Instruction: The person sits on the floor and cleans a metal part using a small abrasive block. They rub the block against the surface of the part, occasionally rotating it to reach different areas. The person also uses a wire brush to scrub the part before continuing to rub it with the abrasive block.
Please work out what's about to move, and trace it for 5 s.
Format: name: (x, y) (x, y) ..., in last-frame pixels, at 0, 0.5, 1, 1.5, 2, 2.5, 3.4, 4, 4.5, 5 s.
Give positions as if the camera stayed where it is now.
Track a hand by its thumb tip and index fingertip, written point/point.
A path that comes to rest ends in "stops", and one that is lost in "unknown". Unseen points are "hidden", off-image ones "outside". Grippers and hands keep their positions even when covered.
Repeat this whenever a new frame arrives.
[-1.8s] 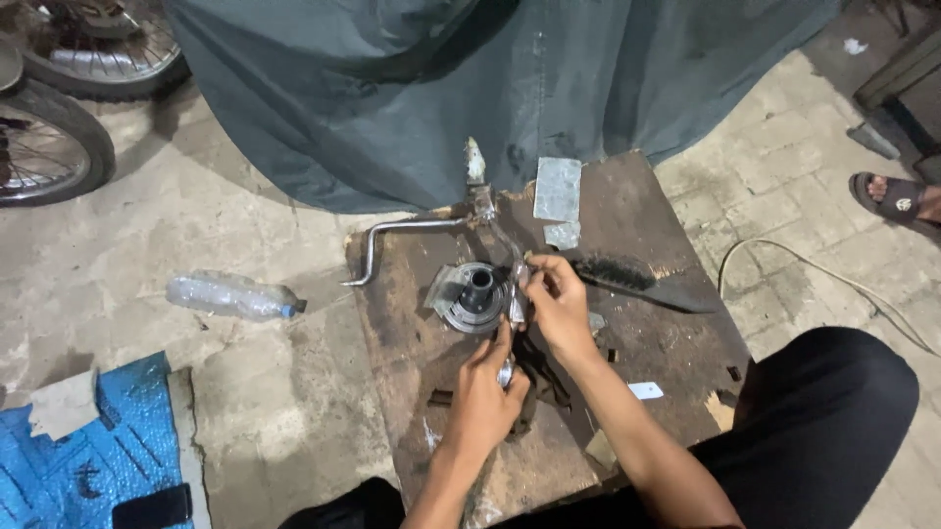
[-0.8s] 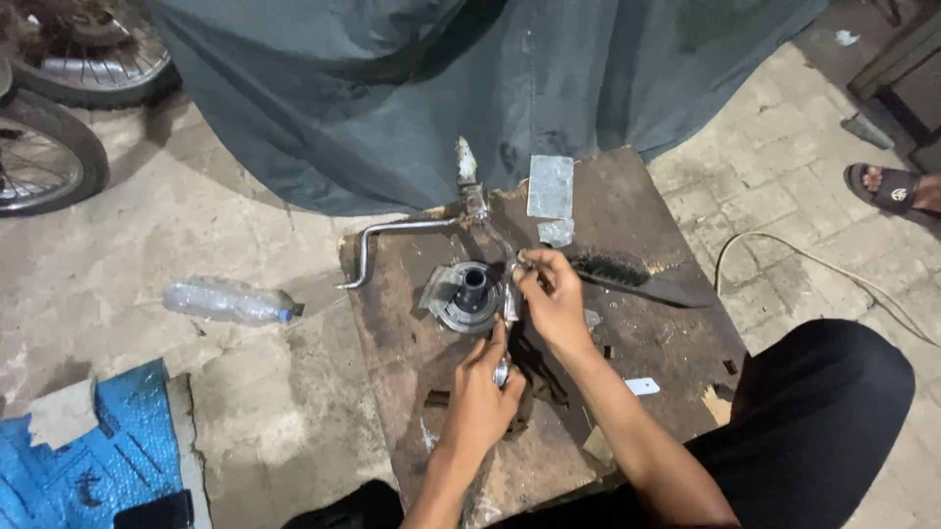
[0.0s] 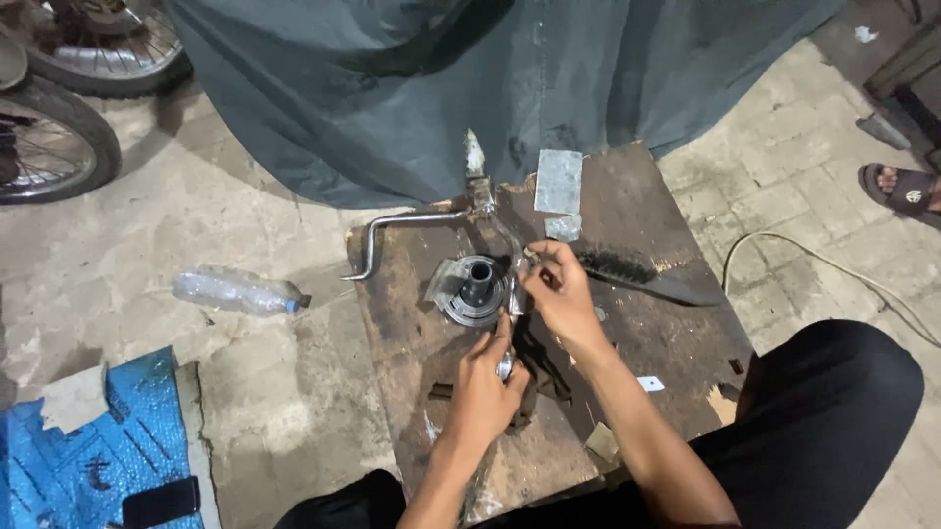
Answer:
small dark abrasive piece: (532, 260) (532, 261) (531, 256) (532, 260) (533, 258) (531, 260) (540, 272) (516, 271) (520, 270) (521, 285)
right hand: (524, 278)/(529, 250) (524, 283)/(531, 255) (523, 284)/(531, 253) (525, 281)/(536, 257) (525, 286)/(534, 253) (526, 276)/(530, 256) (544, 284)/(541, 271) (528, 273)/(515, 272) (528, 278)/(545, 286) (527, 296)/(538, 303)

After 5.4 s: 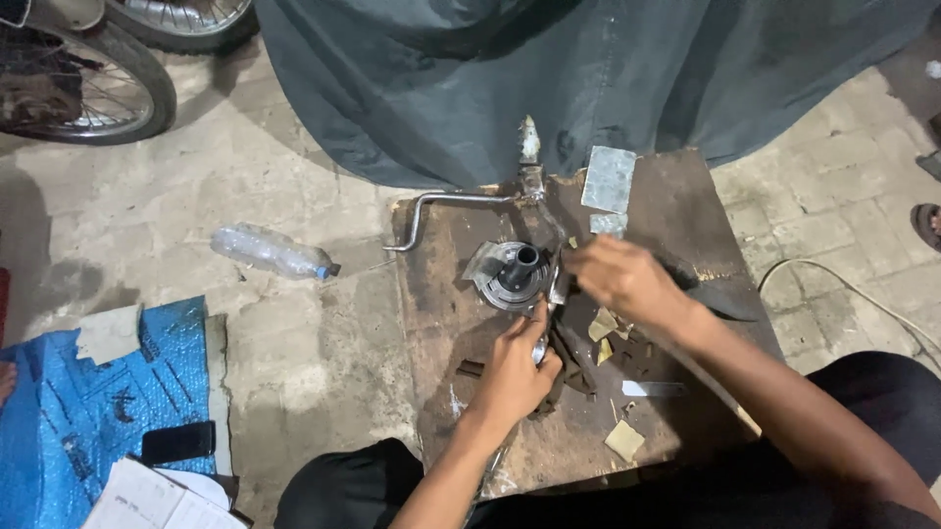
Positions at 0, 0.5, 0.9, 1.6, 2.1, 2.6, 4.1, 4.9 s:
small dark abrasive piece: (565, 262) (566, 264) (564, 264) (566, 261) (565, 272) (561, 282) stops
right hand: (570, 273)/(581, 279) (570, 269)/(573, 276) (567, 276)/(579, 282) (570, 270)/(575, 277) (570, 285)/(575, 290) (574, 295)/(568, 290) (564, 287)/(566, 288) (566, 290)/(567, 286)

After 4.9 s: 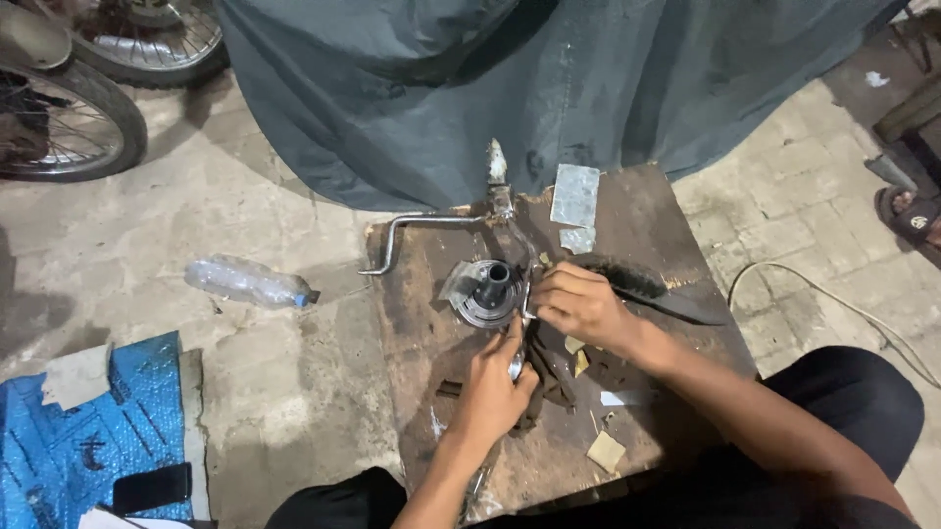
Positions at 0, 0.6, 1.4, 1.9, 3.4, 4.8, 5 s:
small dark abrasive piece: (531, 301) (535, 277) (536, 277) (536, 278) (535, 296) (534, 304) (534, 294)
right hand: (535, 306)/(536, 303) (537, 284)/(537, 283) (541, 286)/(541, 282) (539, 285)/(540, 282) (534, 295)/(536, 300) (535, 309)/(536, 312) (541, 301)/(537, 302)

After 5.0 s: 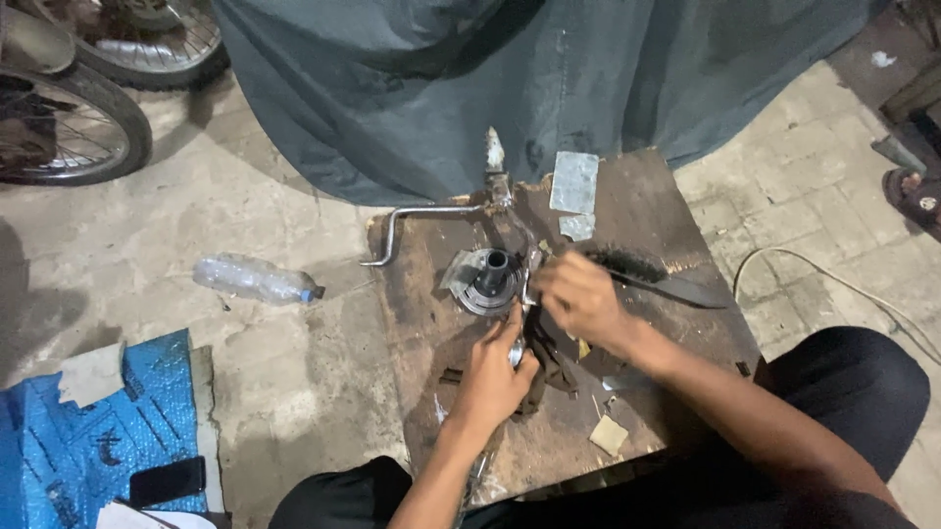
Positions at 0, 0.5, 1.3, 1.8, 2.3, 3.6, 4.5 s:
small dark abrasive piece: (532, 282) (532, 299) (527, 299) (538, 284) (545, 284) (527, 291) (595, 308)
right hand: (539, 288)/(536, 289) (556, 318)/(537, 303) (552, 358)/(526, 297) (541, 289)/(534, 279) (550, 290)/(546, 277) (532, 294)/(525, 295) (607, 318)/(601, 311)

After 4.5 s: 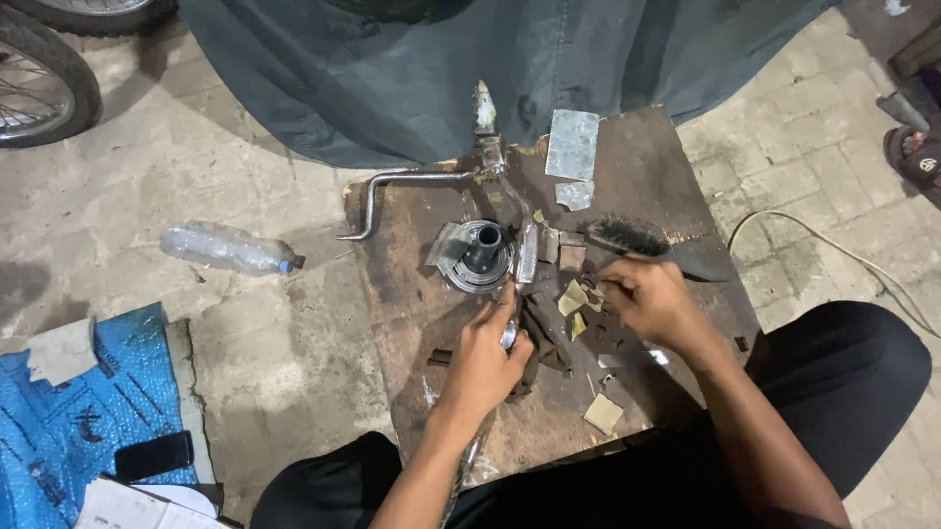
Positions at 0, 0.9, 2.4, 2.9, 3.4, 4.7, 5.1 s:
small dark abrasive piece: (594, 282) (598, 304) (561, 299) (548, 305) (539, 321) (519, 254) (527, 262)
right hand: (606, 292)/(600, 285) (602, 294)/(601, 293) (566, 312)/(566, 301) (557, 303)/(559, 308) (543, 327)/(537, 310) (528, 258)/(521, 254) (532, 262)/(524, 264)

